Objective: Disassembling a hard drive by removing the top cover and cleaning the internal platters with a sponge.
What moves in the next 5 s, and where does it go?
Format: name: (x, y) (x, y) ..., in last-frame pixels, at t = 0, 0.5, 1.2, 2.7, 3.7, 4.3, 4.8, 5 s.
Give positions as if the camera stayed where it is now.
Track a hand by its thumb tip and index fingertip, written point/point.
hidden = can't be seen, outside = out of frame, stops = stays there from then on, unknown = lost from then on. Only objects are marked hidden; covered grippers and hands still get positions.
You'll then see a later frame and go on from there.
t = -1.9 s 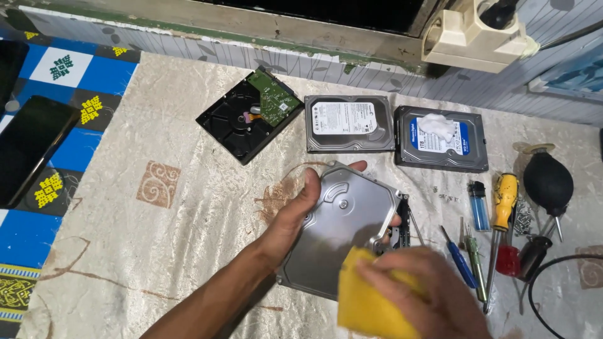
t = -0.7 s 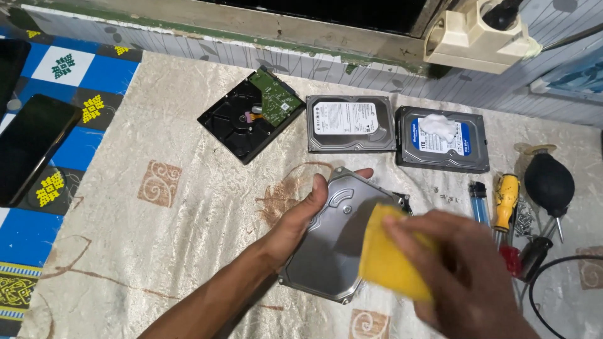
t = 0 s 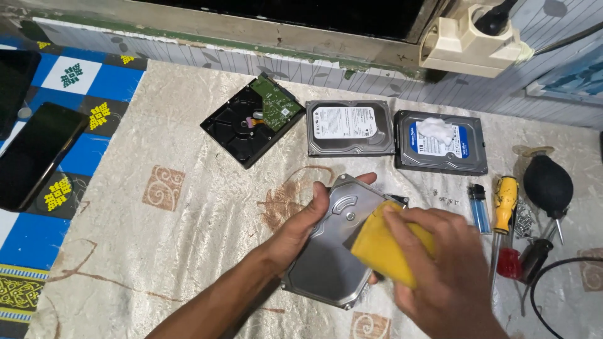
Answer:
yellow sponge: (390, 245) (373, 260) (378, 267) (455, 230) (364, 228) (333, 278) (319, 274) (339, 281)
silver metal hard drive cover: (337, 241) (337, 268) (339, 244) (360, 249) (362, 229) (342, 192) (343, 191) (333, 184)
left hand: (320, 183)/(373, 180) (347, 210)/(398, 205) (320, 188)/(371, 184) (332, 206)/(401, 250) (332, 195)/(385, 241) (307, 167)/(376, 186) (306, 167)/(373, 188) (284, 164)/(368, 173)
right hand: (399, 270)/(394, 210) (369, 269)/(369, 227) (394, 284)/(384, 237) (425, 235)/(413, 229) (372, 240)/(381, 214) (347, 299)/(319, 265) (325, 289)/(298, 260) (354, 311)/(323, 265)

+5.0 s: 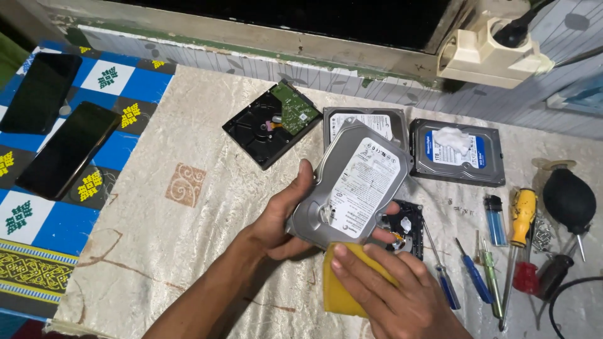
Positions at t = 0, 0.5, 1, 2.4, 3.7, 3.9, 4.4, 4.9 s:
yellow sponge: (353, 279) (383, 244) (447, 259) (454, 221) (387, 225) (388, 226) (399, 188) (384, 216)
silver metal hard drive cover: (350, 186) (351, 205) (302, 167) (255, 210) (259, 213) stops
left hand: (306, 163)/(385, 176) (318, 170)/(384, 196) (263, 177)/(307, 133) (327, 280)/(325, 182) (369, 235)/(358, 207) (362, 236)/(364, 207) (358, 238)/(373, 209) (374, 232)/(356, 220)
right hand: (367, 309)/(338, 263) (373, 257)/(391, 224) (440, 289)/(440, 226) (443, 222)/(451, 196) (400, 245)/(374, 215) (399, 240)/(378, 211) (399, 187)/(397, 168) (404, 226)/(368, 205)

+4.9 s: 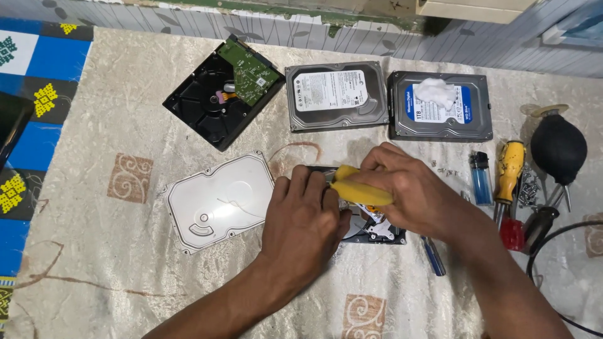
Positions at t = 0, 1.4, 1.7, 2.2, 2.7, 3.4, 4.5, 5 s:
yellow sponge: (360, 189) (395, 168) (363, 184) (352, 178) (363, 194) (354, 159) (360, 179) (355, 181)
left hand: (349, 210)/(329, 198) (320, 209)/(349, 178) (350, 216)/(321, 192) (340, 212)/(330, 194) (326, 227)/(330, 198) (340, 219)/(331, 208) (332, 215)/(330, 203) (341, 210)/(334, 202)
right hand: (382, 198)/(341, 179) (403, 174)/(382, 155) (375, 205)/(355, 172) (345, 187)/(343, 166) (373, 212)/(362, 191) (359, 159)/(357, 147) (378, 189)/(351, 187) (370, 192)/(344, 185)

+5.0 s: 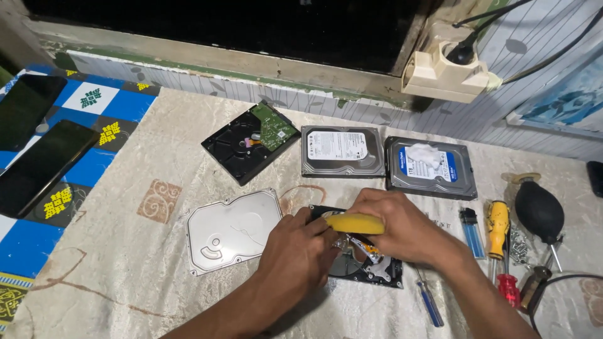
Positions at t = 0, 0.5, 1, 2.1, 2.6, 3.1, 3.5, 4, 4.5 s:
yellow sponge: (354, 223) (353, 217) (402, 224) (425, 207) (410, 205) (366, 227) (329, 227) (344, 222) (351, 214)
left hand: (340, 248)/(334, 240) (324, 259)/(347, 227) (322, 262)/(356, 225) (320, 256)/(349, 219) (333, 282)/(350, 232) (343, 287)/(340, 268) (341, 285)/(340, 268) (340, 291)/(337, 264) (338, 300)/(341, 265)
right hand: (368, 234)/(344, 226) (355, 228)/(336, 212) (392, 234)/(387, 205) (418, 223)/(422, 203) (397, 219)/(403, 197) (369, 244)/(360, 222) (334, 233)/(320, 219) (341, 234)/(325, 210) (348, 220)/(332, 199)

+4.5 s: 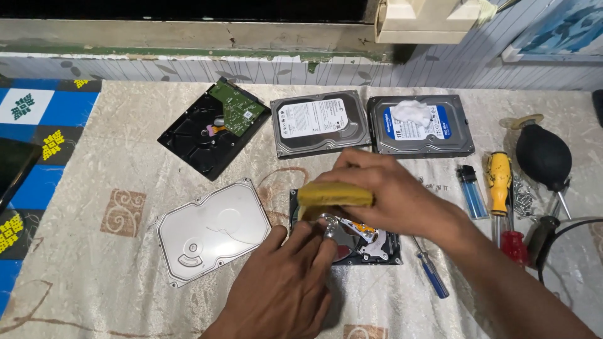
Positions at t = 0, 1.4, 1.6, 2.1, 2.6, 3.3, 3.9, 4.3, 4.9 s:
yellow sponge: (334, 195) (346, 205) (365, 181) (332, 197) (333, 195) (363, 185) (351, 191) (334, 198) (338, 201)
left hand: (331, 292)/(329, 254) (330, 295)/(324, 259) (320, 293)/(320, 242) (341, 289)/(336, 246) (341, 275)/(329, 239) (337, 299)/(323, 259) (340, 299)/(325, 260) (341, 301)/(323, 268) (343, 300)/(326, 260)
right hand: (332, 202)/(311, 182) (354, 202)/(351, 214) (366, 191)/(350, 185) (340, 203)/(318, 194) (332, 203)/(310, 179) (372, 192)/(343, 177) (363, 204)/(347, 196) (344, 214)/(331, 199) (349, 217)/(343, 201)

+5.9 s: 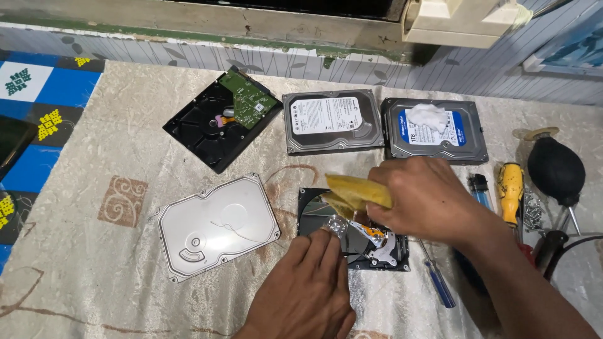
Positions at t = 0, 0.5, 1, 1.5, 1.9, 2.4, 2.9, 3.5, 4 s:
yellow sponge: (359, 190) (363, 175) (346, 192) (335, 194) (332, 193) (346, 180) (353, 174) (359, 164) (357, 167)
left hand: (349, 300)/(331, 268) (347, 300)/(329, 272) (341, 295)/(332, 254) (326, 284)/(326, 248) (323, 283)/(326, 246) (322, 286)/(328, 245) (323, 286)/(324, 247) (342, 277)/(338, 251) (337, 273)/(335, 248)
right hand: (373, 207)/(373, 198) (365, 188)/(370, 172) (352, 207)/(345, 193) (347, 203)/(344, 189) (340, 202)/(340, 188) (344, 189)/(344, 177) (337, 187)/(347, 170) (345, 183)/(348, 157) (347, 180)/(364, 176)

